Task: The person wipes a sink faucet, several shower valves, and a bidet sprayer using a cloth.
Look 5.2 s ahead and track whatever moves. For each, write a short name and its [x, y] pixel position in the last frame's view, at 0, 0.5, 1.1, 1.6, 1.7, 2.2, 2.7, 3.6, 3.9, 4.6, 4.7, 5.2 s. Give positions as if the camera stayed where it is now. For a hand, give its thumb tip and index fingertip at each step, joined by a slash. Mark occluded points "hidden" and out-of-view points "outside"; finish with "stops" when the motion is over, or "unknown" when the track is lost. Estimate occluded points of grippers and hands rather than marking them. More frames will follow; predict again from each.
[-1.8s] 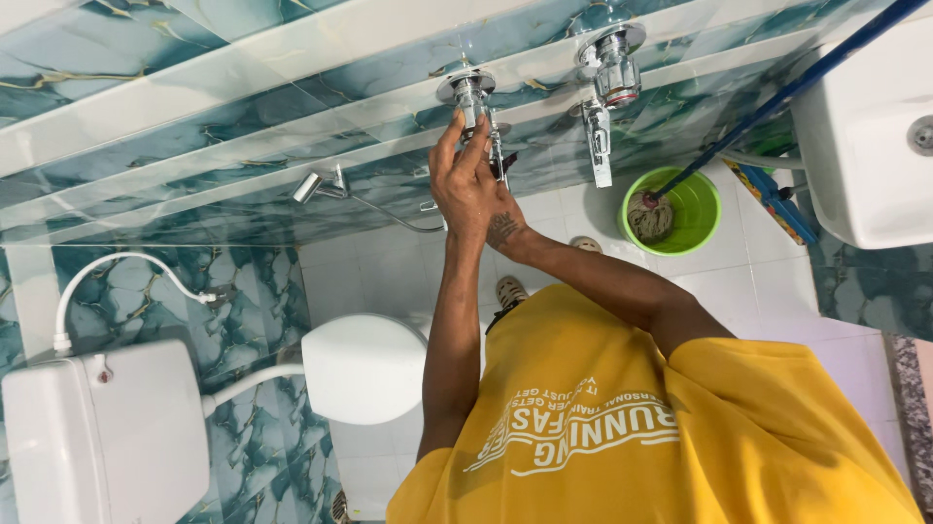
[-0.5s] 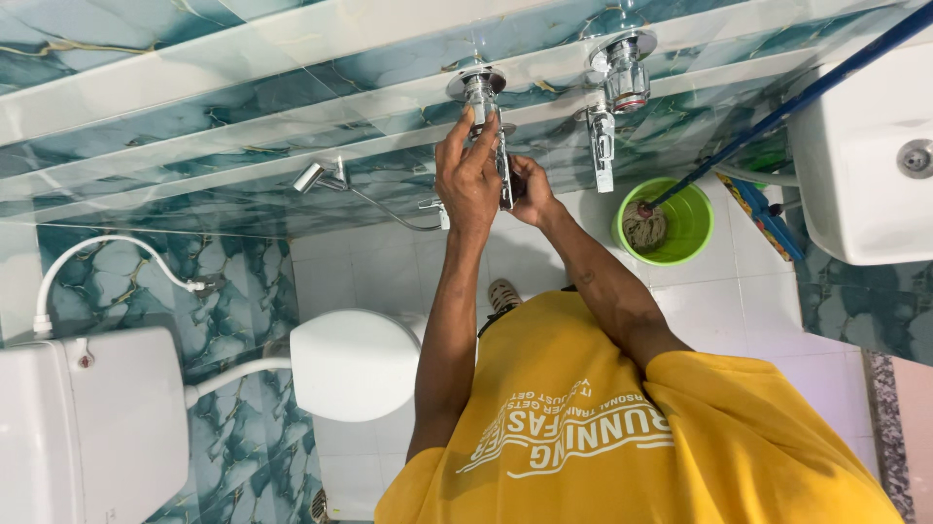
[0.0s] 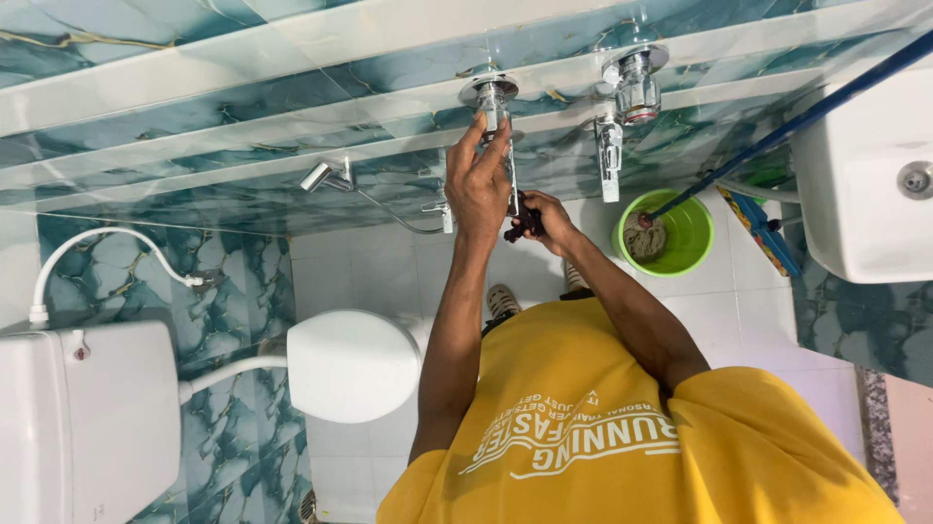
dark maroon cloth: [525, 221] [541, 166] [501, 93] [501, 101] [502, 129] [565, 111] [509, 91] [500, 137] [530, 153] [482, 209] [453, 225] [312, 181]
left hand: [499, 155]/[508, 124] [500, 148]/[505, 119] [487, 176]/[476, 152] [491, 181]/[488, 151] [498, 183]/[497, 149] [509, 137]/[518, 127] [475, 172]/[486, 149] [512, 173]/[472, 150] [529, 177]/[498, 157] [490, 221]/[467, 197] [462, 237]/[442, 216] [346, 203]/[318, 179]
right hand: [528, 201]/[515, 197] [556, 169]/[537, 143] [479, 162]/[473, 136] [514, 173]/[507, 167] [525, 175]/[516, 170] [573, 133]/[572, 97] [513, 108]/[515, 82] [534, 122]/[492, 127] [551, 137]/[530, 138] [521, 240]/[506, 209] [525, 253]/[508, 230] [552, 264]/[541, 250]

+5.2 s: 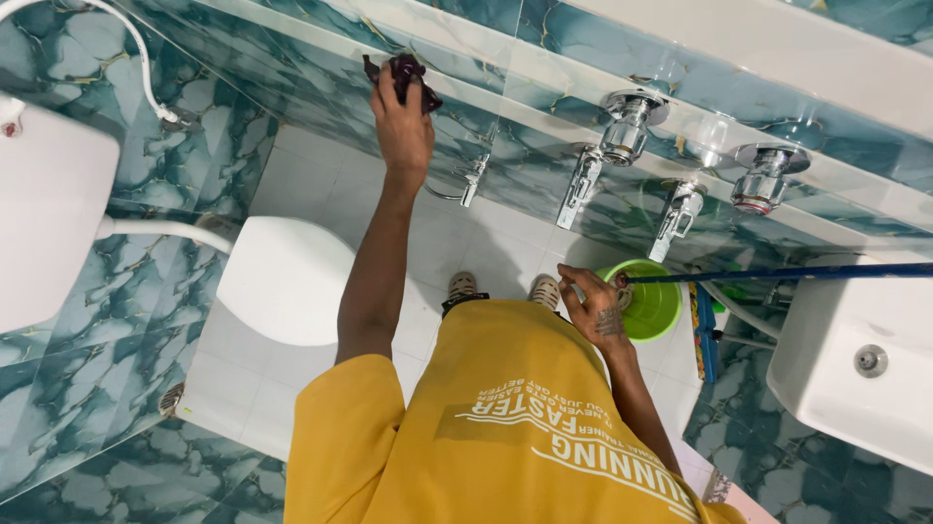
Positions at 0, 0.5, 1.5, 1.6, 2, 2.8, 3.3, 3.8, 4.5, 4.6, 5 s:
dark maroon cloth: [407, 79] [403, 77] [454, 191] [474, 210] [477, 200] [510, 233] [509, 222] [535, 234] [536, 230] [536, 228] [538, 237]
chrome bidet sprayer with hose: hidden hidden [476, 176] [501, 199] [503, 185] [541, 212] [534, 225] [591, 198] [577, 200] [581, 208] [841, 307]
left hand: [421, 118]/[414, 80] [412, 95]/[390, 63] [460, 196]/[453, 160] [485, 221]/[479, 182] [504, 223]/[480, 165] [534, 240]/[540, 186] [495, 252]/[562, 197] [547, 237]/[551, 176] [565, 239]/[545, 186] [568, 229]/[555, 193] [546, 239]/[541, 217]
right hand: [564, 285]/[562, 268] [571, 286]/[568, 272] [525, 253]/[534, 212] [500, 241]/[507, 201] [501, 225]/[503, 202] [516, 256]/[509, 229] [514, 266]/[508, 250] [543, 216]/[562, 191] [537, 222]/[550, 210] [544, 224]/[557, 206] [816, 341]/[827, 274]

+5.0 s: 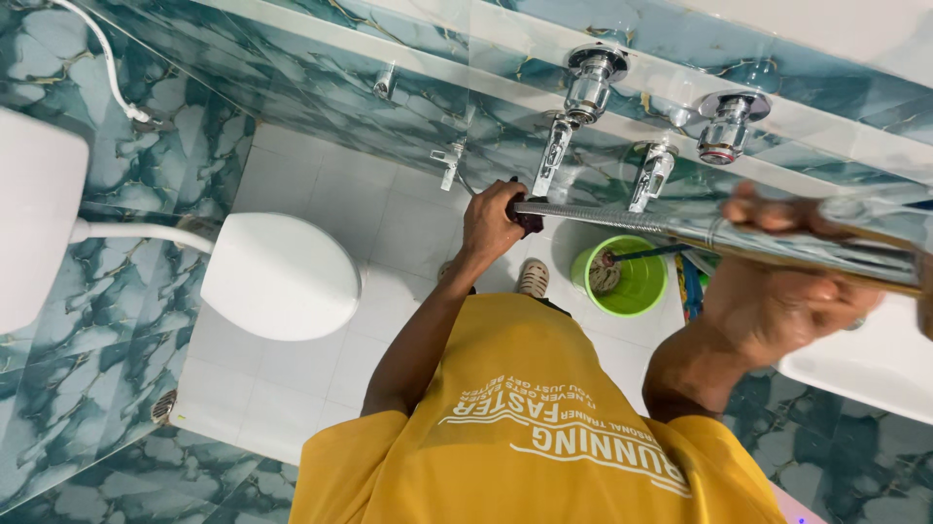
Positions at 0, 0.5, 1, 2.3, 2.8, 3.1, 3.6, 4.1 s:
dark maroon cloth: [523, 213] [524, 221] [525, 230] [460, 183] [449, 178] [449, 187] [396, 167] [389, 228]
chrome bidet sprayer with hose: [838, 256] [894, 353] outside [490, 151] [481, 171] [476, 175] [435, 137] [392, 61]
left hand: [532, 214]/[525, 191] [527, 224]/[523, 203] [530, 232]/[522, 215] [477, 186]/[462, 140] [457, 185]/[466, 144] [470, 195]/[467, 154] [406, 171]/[395, 146] [387, 229]/[381, 207]
right hand: [814, 293]/[822, 224] outside/[932, 350] outside [491, 180]/[488, 154] [471, 205]/[465, 182] [472, 205]/[471, 178] [428, 163]/[433, 127] [391, 86]/[391, 42]

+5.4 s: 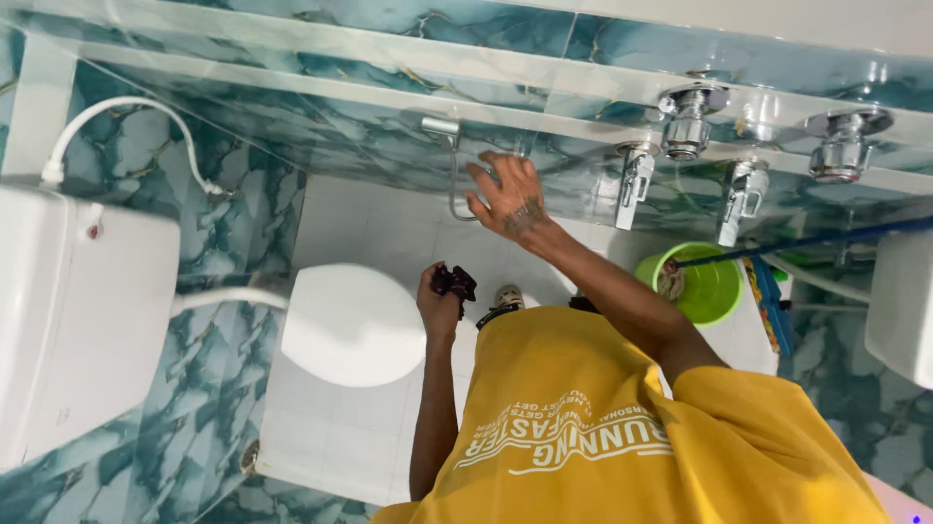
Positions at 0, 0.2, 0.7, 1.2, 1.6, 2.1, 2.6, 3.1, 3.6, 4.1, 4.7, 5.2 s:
dark maroon cloth: [453, 284] [491, 271] [635, 341] [689, 388] [826, 434] outside outside outside outside outside outside outside
left hand: [460, 280]/[450, 261] [494, 274]/[483, 249] [608, 370]/[660, 323] [685, 388]/[699, 360] [797, 384]/[806, 368] outside outside outside outside outside outside outside
right hand: [476, 194]/[476, 167] [595, 269]/[600, 254] [614, 336]/[610, 313] [689, 387]/[698, 367] [848, 458]/[843, 423] outside outside outside outside outside outside outside

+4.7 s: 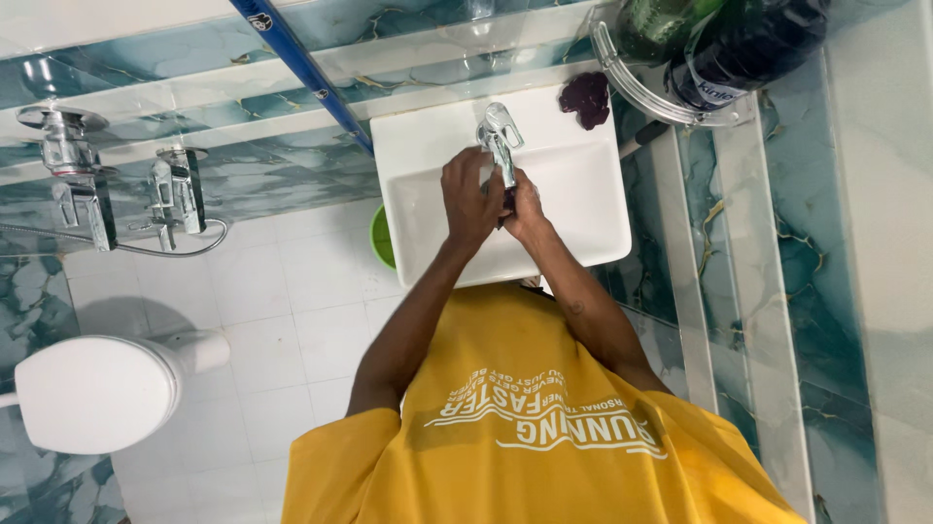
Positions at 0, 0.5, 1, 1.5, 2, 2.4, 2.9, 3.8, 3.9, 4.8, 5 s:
dark maroon cloth: [507, 202] [503, 197] [513, 206] [519, 208] [526, 214] [505, 215] [467, 215] [497, 212] [496, 218] [508, 199] [509, 201]
left hand: [498, 172]/[489, 155] [489, 174]/[514, 181] [518, 176]/[524, 179] [525, 176]/[530, 182] [536, 162]/[546, 180] [495, 180]/[520, 191] [451, 191]/[470, 192] [489, 195]/[485, 187] [493, 194]/[489, 184] [497, 181]/[505, 184] [495, 185]/[501, 174]
right hand: [512, 165]/[499, 179] [509, 211]/[506, 173] [528, 218]/[528, 208] [535, 203]/[542, 189] [530, 206]/[528, 195] [509, 205]/[496, 189] [473, 200]/[462, 194] [494, 189]/[493, 190] [492, 189]/[493, 197] [502, 207]/[509, 186] [496, 203]/[501, 187]

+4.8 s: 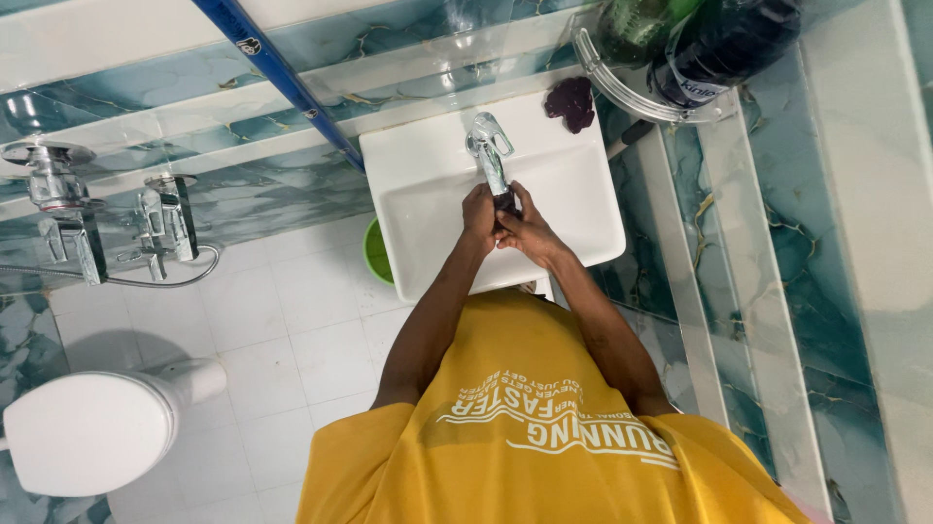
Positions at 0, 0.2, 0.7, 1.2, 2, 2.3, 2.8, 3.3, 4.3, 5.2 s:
dark maroon cloth: [504, 205] [506, 207] [491, 209] [497, 208] [497, 205] [493, 205] [500, 212] stops
left hand: [493, 188]/[501, 190] [492, 192]/[497, 181] [475, 191]/[485, 196] [478, 192]/[488, 192] [490, 219]/[490, 193] [489, 226]/[487, 194] [486, 204]/[493, 202] [498, 207]/[501, 195] [477, 188]/[471, 172] [505, 163]/[505, 129]
right hand: [500, 213]/[505, 192] [494, 210]/[497, 193] [507, 201]/[500, 197] [515, 193]/[514, 197] [521, 199]/[520, 193] [518, 208]/[504, 189] [521, 209]/[521, 203] [511, 200]/[504, 182] [492, 209]/[494, 193] [496, 201]/[492, 202]

